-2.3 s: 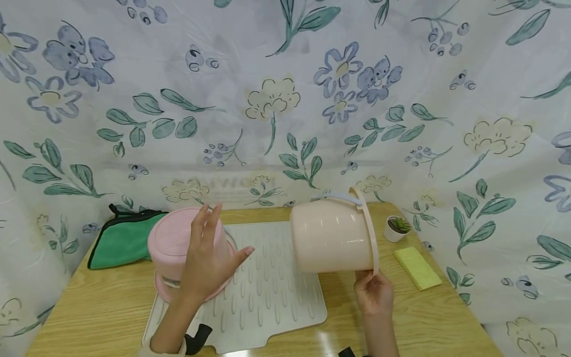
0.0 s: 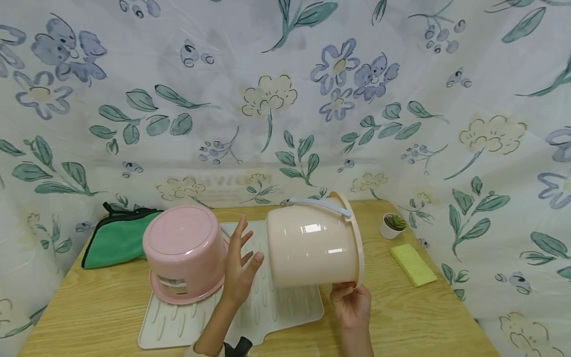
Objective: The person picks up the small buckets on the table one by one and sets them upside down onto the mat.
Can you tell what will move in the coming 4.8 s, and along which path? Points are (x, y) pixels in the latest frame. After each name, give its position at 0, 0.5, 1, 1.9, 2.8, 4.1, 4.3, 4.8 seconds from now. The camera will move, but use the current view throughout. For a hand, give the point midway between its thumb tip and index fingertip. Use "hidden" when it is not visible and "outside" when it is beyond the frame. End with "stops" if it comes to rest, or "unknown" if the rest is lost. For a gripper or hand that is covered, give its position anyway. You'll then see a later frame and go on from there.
cream bucket with blue handle: (315, 244) (310, 247) (304, 249) (300, 250) (285, 235) (272, 234) (271, 235) (272, 240)
left hand: (246, 232) (249, 233) (248, 234) (255, 242) (253, 236) (255, 240) (255, 240) (258, 245)
right hand: (345, 277) (340, 279) (335, 283) (329, 287) (316, 269) (309, 292) stops

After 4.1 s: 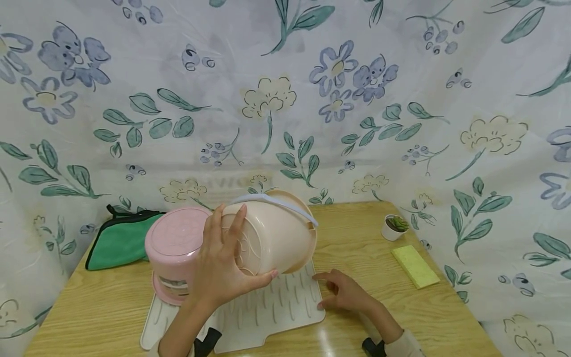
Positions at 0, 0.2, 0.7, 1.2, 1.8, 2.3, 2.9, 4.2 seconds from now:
cream bucket with blue handle: (271, 235) (270, 236) (272, 240) (271, 245) (270, 247) (272, 245) (275, 243) (278, 243)
left hand: (254, 240) (254, 241) (257, 246) (260, 249) (265, 250) (273, 238) (282, 228) (293, 216)

